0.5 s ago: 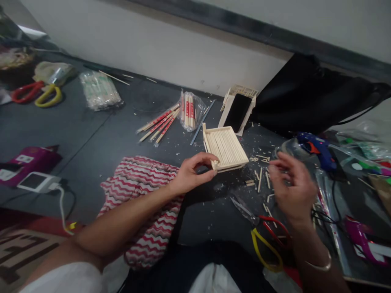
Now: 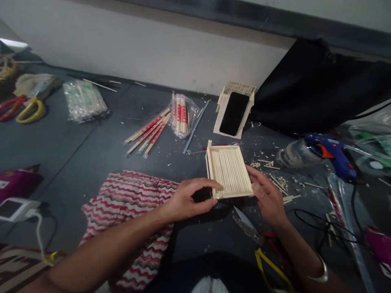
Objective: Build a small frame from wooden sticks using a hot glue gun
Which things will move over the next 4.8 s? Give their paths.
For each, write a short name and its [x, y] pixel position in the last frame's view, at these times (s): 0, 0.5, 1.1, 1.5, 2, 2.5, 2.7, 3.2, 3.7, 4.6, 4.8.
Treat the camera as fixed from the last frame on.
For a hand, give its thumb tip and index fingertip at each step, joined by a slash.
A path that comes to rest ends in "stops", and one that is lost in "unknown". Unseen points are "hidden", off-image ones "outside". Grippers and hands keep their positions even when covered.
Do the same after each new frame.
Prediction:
wooden stick frame: [229, 172] [230, 167] [230, 169] [232, 168] [233, 166] [236, 175] [238, 180] [237, 180] [233, 178] [232, 175] [233, 174]
left hand: [215, 199]/[221, 190] [215, 195]/[218, 170] [212, 187]/[214, 165] [211, 182]/[214, 164] [212, 187]/[216, 167] [211, 184]/[214, 166] [213, 186]/[216, 170] [212, 185]/[215, 169] [211, 185]/[214, 166] [217, 200]/[225, 185] [215, 198]/[222, 182]
right hand: [251, 181]/[241, 166] [247, 179]/[244, 161] [244, 187]/[237, 162] [239, 191]/[235, 164] [232, 193]/[233, 164] [252, 199]/[239, 189] [253, 199]/[241, 202] [250, 196]/[238, 200] [240, 197]/[232, 202] [233, 194]/[232, 188] [233, 195]/[230, 185]

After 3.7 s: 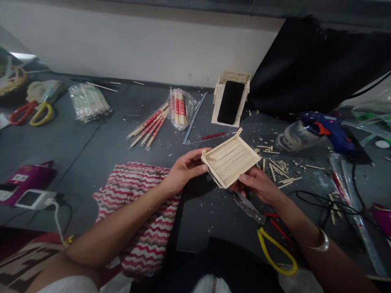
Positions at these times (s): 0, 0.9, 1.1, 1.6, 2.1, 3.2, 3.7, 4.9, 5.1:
wooden stick frame: [230, 160] [230, 156] [231, 156] [225, 163] [219, 163] [223, 164] stops
short wooden stick piece: hidden hidden hidden hidden hidden hidden hidden [261, 166] [268, 159]
left hand: [210, 168]/[212, 151] [215, 180]/[222, 165] [214, 179]/[220, 163] [206, 168]/[207, 151] [199, 158]/[202, 148] [209, 161]/[206, 148] [211, 164]/[206, 148] [212, 165]/[208, 149] [211, 164]/[209, 149]
right hand: [237, 176]/[231, 184] [231, 175]/[231, 172] [231, 176]/[229, 169] [244, 175]/[234, 180] [263, 154]/[254, 163] [241, 160]/[243, 165] [250, 155]/[249, 159] [259, 168]/[260, 169] [265, 165]/[264, 157]

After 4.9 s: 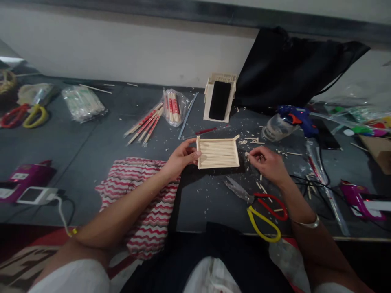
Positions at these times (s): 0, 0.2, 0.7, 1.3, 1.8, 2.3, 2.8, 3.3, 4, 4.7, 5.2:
wooden stick frame: [218, 153] [217, 153] [215, 153] [217, 153] [217, 153] [217, 153] [217, 153] [217, 153] [218, 154] [226, 156] [225, 158]
short wooden stick piece: [247, 155] [252, 147] [256, 153] [235, 184] [231, 187] [227, 189] [252, 156] [245, 158] [245, 155] [252, 151] [251, 152]
left hand: [204, 153]/[200, 141] [203, 153]/[201, 142] [196, 151]/[189, 138] [239, 183]/[233, 186] [237, 185]/[228, 190] [225, 192]/[226, 194] [189, 143]/[186, 144] [204, 151]/[197, 141] [208, 154]/[199, 141] [213, 158]/[204, 143] [213, 158]/[206, 144]
right hand: [246, 156]/[247, 158] [250, 152]/[250, 146] [255, 153]/[255, 154] [234, 184]/[234, 185] [231, 188]/[230, 188] [229, 193]/[228, 193] [252, 156]/[252, 157] [246, 157]/[244, 158] [247, 151]/[244, 148] [254, 155]/[250, 152] [254, 156]/[248, 155]

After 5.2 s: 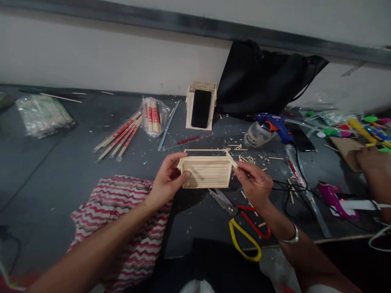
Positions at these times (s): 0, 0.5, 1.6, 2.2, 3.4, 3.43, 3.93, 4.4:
wooden stick frame: [206, 172] [206, 172] [206, 171] [199, 157] stops
short wooden stick piece: [233, 162] [232, 160] [230, 155] [233, 163] [208, 198] [208, 198] [203, 204] [190, 178]
left hand: [193, 171]/[186, 156] [193, 172]/[187, 155] [191, 167]/[188, 152] [185, 158]/[179, 146] [207, 202]/[216, 197] [208, 204]/[215, 198] [207, 210]/[204, 204] [191, 182]/[195, 180]
right hand: [236, 166]/[230, 166] [234, 166]/[230, 161] [231, 167]/[229, 157] [236, 161]/[233, 160] [208, 202]/[211, 202] [208, 203]/[210, 204] [308, 122]/[310, 123] unknown

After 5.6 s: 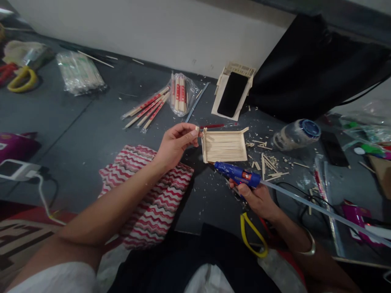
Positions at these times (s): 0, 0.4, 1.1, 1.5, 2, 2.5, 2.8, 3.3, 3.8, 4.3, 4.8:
blue hot glue gun: [240, 174] [240, 174] [240, 173] [240, 173] [240, 173] [240, 174] [245, 175] [246, 175] [238, 176] [237, 175] [257, 177]
short wooden stick piece: [197, 129] [196, 128] [196, 128] [196, 127] [196, 128] [195, 126] [194, 126] [201, 134] [199, 131] [199, 132] [208, 143]
left hand: [202, 133]/[198, 131] [201, 132]/[197, 130] [200, 132]/[196, 131] [200, 132]/[196, 130] [202, 133]/[197, 128] [202, 133]/[198, 127] [202, 132]/[196, 127] [208, 138]/[203, 134] [204, 136]/[199, 132] [204, 137]/[200, 133] [212, 148]/[210, 145]
right hand: [237, 184]/[226, 185] [235, 183]/[228, 184] [234, 181]/[228, 186] [234, 181]/[228, 185] [235, 181]/[229, 185] [236, 183]/[230, 184] [239, 184]/[232, 184] [240, 185]/[231, 183] [232, 186]/[230, 184] [230, 183]/[230, 189] [254, 188]/[238, 185]

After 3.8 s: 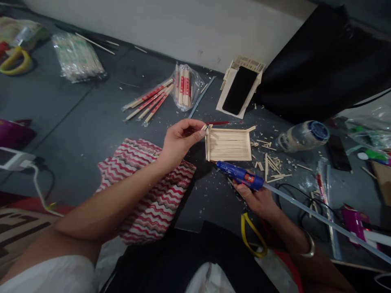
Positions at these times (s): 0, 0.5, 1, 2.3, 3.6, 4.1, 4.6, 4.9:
blue hot glue gun: [243, 176] [241, 176] [265, 178] [262, 176] [268, 175] [306, 147] [333, 127] [327, 127]
short wooden stick piece: [204, 128] [204, 129] [214, 141] [218, 152] [219, 153] [216, 151] [214, 140] [213, 138]
left hand: [209, 133]/[204, 129] [209, 134]/[205, 130] [218, 146]/[215, 142] [217, 153]/[220, 152] [217, 153]/[220, 151] [220, 153]/[219, 151] [219, 148]/[212, 139] [217, 148]/[213, 130]
right hand: [236, 186]/[232, 183] [234, 184]/[233, 188] [259, 190]/[241, 185] [254, 185]/[242, 183] [263, 185]/[242, 185] unknown

